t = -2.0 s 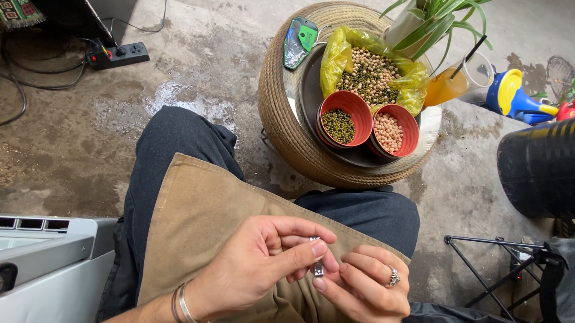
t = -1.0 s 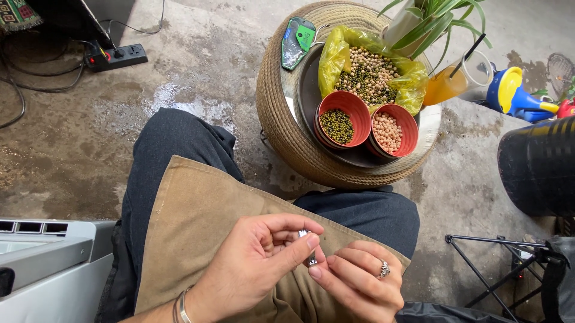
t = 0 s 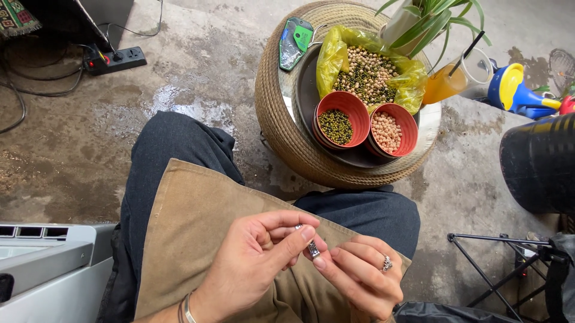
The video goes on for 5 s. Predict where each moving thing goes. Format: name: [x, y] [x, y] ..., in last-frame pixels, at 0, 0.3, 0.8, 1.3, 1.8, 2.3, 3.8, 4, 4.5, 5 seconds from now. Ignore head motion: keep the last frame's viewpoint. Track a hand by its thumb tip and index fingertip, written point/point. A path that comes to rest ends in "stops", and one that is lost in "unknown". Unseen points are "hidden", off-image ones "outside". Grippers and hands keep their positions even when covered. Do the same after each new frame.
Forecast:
small silver nail clipper: [308, 243] [309, 240] [309, 242] [306, 240] [309, 237] [308, 235] [306, 225] [306, 221] [305, 219] [304, 215]
left hand: [311, 232]/[321, 228] [311, 232]/[319, 224] [313, 235]/[322, 226] [308, 229]/[318, 225] [307, 228]/[318, 222] [308, 226]/[318, 221] [303, 217]/[311, 210] [305, 217]/[309, 207] [306, 215]/[310, 206] [303, 211]/[307, 203]
right hand: [320, 251]/[320, 258] [328, 256]/[323, 256] [326, 261]/[323, 259] [321, 255]/[319, 257] [333, 258]/[323, 252] [335, 256]/[325, 251] [321, 236]/[323, 237] [318, 235]/[323, 232] [319, 232]/[323, 232] [316, 227]/[321, 224]

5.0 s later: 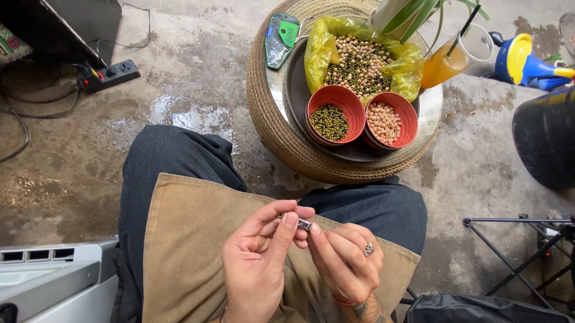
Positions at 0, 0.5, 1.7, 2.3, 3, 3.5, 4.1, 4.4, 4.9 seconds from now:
small silver nail clipper: [296, 222] [292, 220] [293, 219] [293, 220] [293, 218] [293, 217] [260, 185] [246, 189] [240, 202]
left hand: [293, 218]/[298, 208] [290, 219]/[293, 208] [291, 220]/[292, 208] [295, 227]/[291, 208] [293, 222]/[290, 206] [288, 218]/[290, 208] [252, 185]/[258, 173] [237, 188]/[246, 176] [229, 203]/[245, 182]
right hand: [310, 232]/[314, 229] [310, 229]/[312, 226] [311, 230]/[311, 224] [309, 232]/[309, 224] [308, 229]/[310, 222] [311, 232]/[310, 223] [319, 192]/[330, 211] [318, 200]/[324, 180] [271, 194]/[279, 173]

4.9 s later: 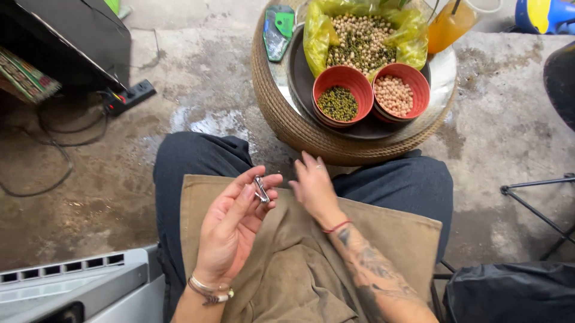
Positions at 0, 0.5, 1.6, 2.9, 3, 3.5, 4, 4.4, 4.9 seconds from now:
small silver nail clipper: [261, 189] [292, 216] [335, 244] [330, 254] [329, 254] [326, 257] [327, 258] [325, 254] [322, 248]
left hand: [250, 190]/[262, 170] [284, 210]/[299, 199] [332, 236]/[350, 225] [334, 242]/[351, 237] [334, 243]/[352, 238] [329, 243]/[349, 240] [330, 252]/[346, 239] [329, 252]/[339, 236] [331, 249]/[334, 231]
right hand: [291, 183]/[296, 161] [320, 228]/[323, 238] [366, 273]/[342, 279] [358, 261]/[342, 286] [361, 257]/[343, 285] [348, 259]/[340, 287] [370, 292]/[343, 279] [362, 285]/[342, 279] [359, 275]/[336, 274]

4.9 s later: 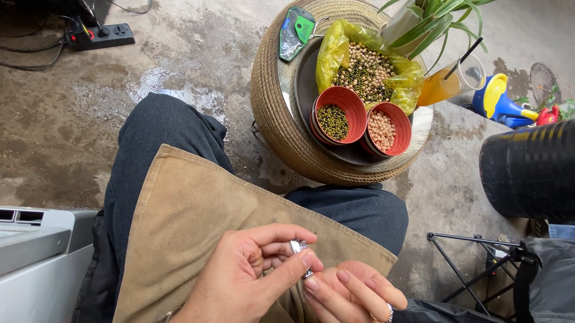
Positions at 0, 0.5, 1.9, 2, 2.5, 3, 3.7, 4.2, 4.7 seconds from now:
small silver nail clipper: [303, 259] [303, 250] [302, 244] [302, 244] [300, 239] [298, 236] [298, 229] [294, 228] [294, 227]
left hand: [313, 263]/[317, 245] [307, 242]/[315, 234] [304, 240]/[311, 227] [304, 240]/[311, 230] [301, 233]/[306, 225] [299, 231]/[304, 222] [298, 229]/[301, 214] [292, 229]/[293, 214] [289, 224]/[294, 215]
right hand: [331, 293]/[306, 288] [333, 286]/[310, 282] [330, 278]/[312, 272] [331, 276]/[313, 274] [330, 276]/[314, 263] [326, 278]/[312, 260] [318, 259]/[314, 253] [323, 268]/[311, 253] [319, 267]/[308, 252]

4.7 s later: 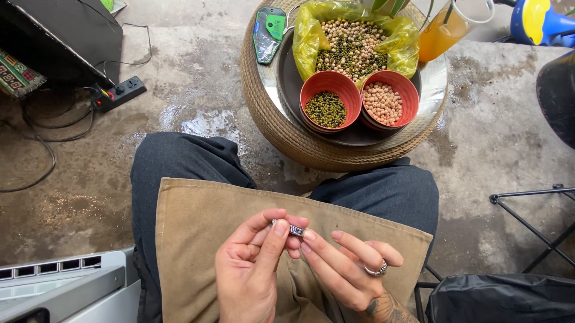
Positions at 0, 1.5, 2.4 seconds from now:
right hand: [319, 263]/[307, 250] [308, 250]/[302, 239] [305, 248]/[298, 238]

